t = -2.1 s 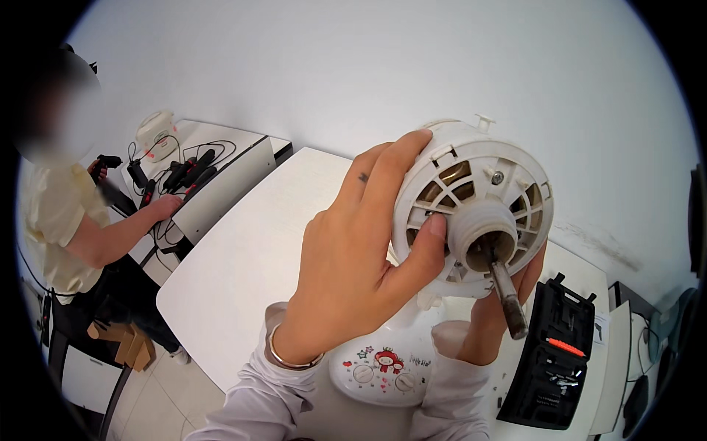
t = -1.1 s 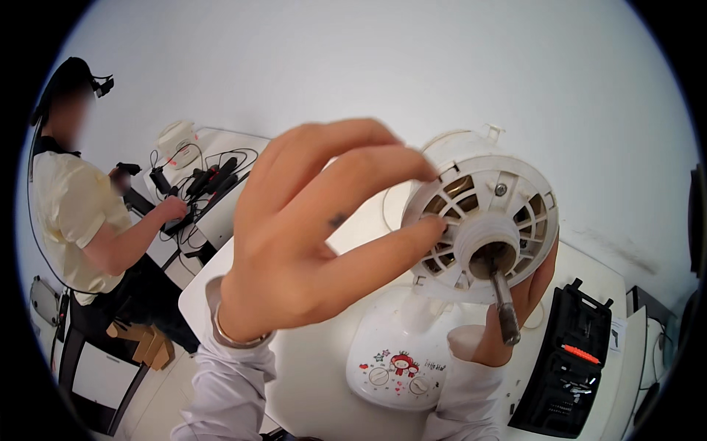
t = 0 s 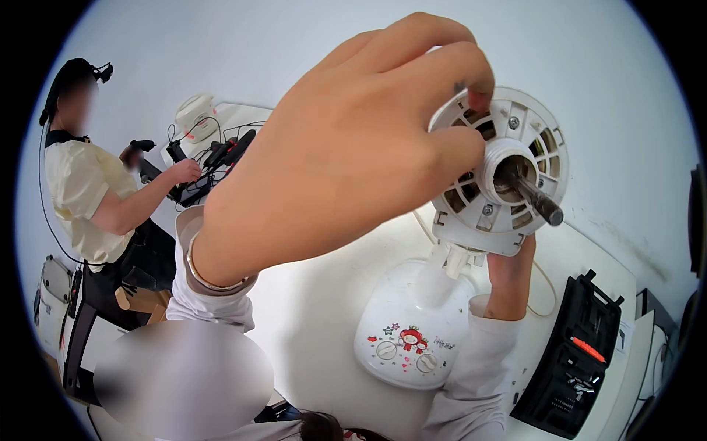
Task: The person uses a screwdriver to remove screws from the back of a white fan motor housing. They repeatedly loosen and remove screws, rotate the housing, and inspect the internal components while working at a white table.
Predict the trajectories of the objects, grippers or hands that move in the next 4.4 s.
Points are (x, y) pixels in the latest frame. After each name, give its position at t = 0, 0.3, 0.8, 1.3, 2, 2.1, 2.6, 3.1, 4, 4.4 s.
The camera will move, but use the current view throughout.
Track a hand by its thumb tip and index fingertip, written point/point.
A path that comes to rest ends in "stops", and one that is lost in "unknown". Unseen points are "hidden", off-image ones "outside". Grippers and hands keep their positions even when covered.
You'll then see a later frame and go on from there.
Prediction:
white desk fan with exposed motor housing: (494, 193) (500, 216) (500, 201) (498, 188) (497, 192) (498, 191) (494, 193) (494, 188) (498, 180) (487, 178)
left hand: (434, 171)/(435, 159) (437, 193)/(457, 167) (456, 168)/(488, 133) (479, 145)/(513, 101) (468, 151)/(484, 121) (469, 148)/(484, 120) (447, 173)/(449, 152) (417, 179)/(456, 162) (483, 148)/(503, 123) (446, 135)/(455, 130)
right hand: (517, 211)/(511, 192) (506, 209)/(501, 191) (508, 209)/(501, 187) (509, 204)/(498, 181) (504, 205)/(492, 184) (505, 206)/(491, 184) (505, 206)/(490, 185) (507, 212)/(495, 188) (511, 198)/(497, 178) (509, 195)/(490, 175)

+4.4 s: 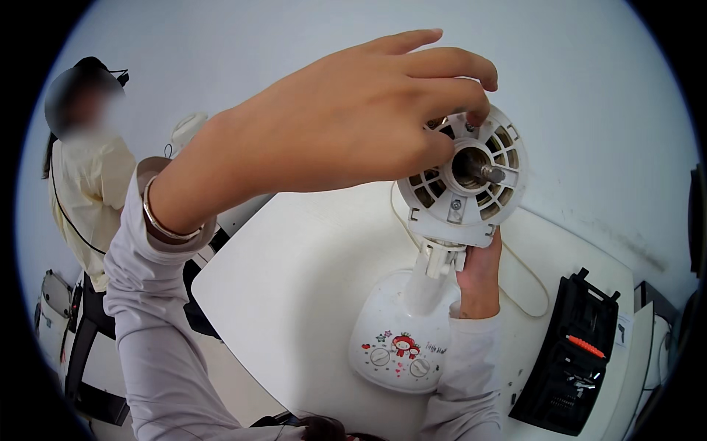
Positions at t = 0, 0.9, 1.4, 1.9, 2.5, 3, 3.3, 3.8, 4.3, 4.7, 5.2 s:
left hand: (412, 150)/(420, 144) (388, 156)/(409, 150) (407, 147)/(424, 135) (432, 173)/(435, 149) (420, 179)/(429, 158) (405, 162)/(433, 145) (423, 156)/(438, 82) (430, 159)/(444, 109) (438, 160)/(452, 102) stops
right hand: (489, 199)/(470, 181) (494, 189)/(477, 168) (495, 196)/(472, 176) (502, 198)/(478, 173) (503, 201)/(482, 173) (500, 201)/(478, 172) (497, 201)/(477, 177) (492, 209)/(474, 186) (491, 217)/(475, 191) (489, 218)/(473, 194) (485, 215)/(472, 197)

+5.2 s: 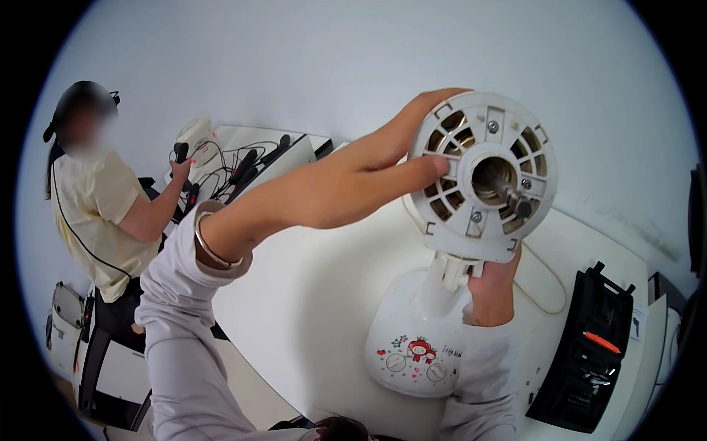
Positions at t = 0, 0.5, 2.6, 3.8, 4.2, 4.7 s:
white desk fan with exposed motor housing: (481, 191) (475, 196) (487, 208) (458, 203) (457, 203) (453, 206)
left hand: (446, 163)/(458, 106) (440, 173)/(455, 106) (494, 279)/(431, 153) (492, 286)/(394, 154) (493, 284)/(393, 154) (487, 284)/(386, 159)
right hand: (498, 216)/(483, 197) (503, 221)/(484, 197) (531, 317)/(518, 301) (492, 284)/(466, 262) (494, 282)/(469, 260) (484, 269)/(477, 247)

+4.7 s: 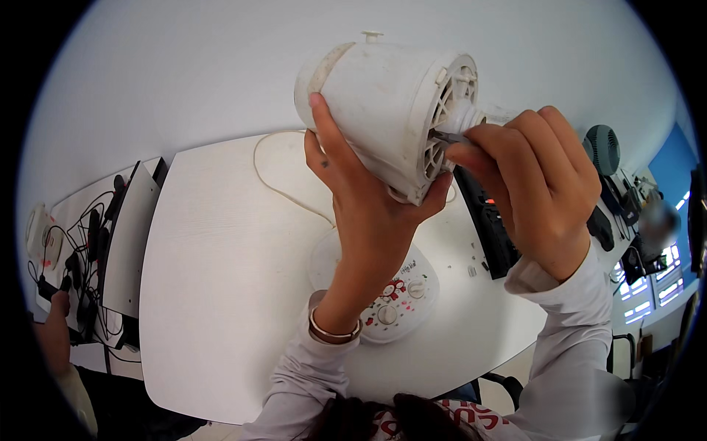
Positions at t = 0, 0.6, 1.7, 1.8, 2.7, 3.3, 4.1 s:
small metal screwdriver: (457, 140) (468, 158) (455, 156) (457, 150) (449, 157) (442, 148) (453, 156)
right hand: (464, 151)/(474, 126) (478, 163)/(480, 133) (473, 167)/(479, 149) (475, 164)/(483, 146) (447, 170)/(466, 161) (444, 166)/(475, 172) (462, 170)/(476, 162)

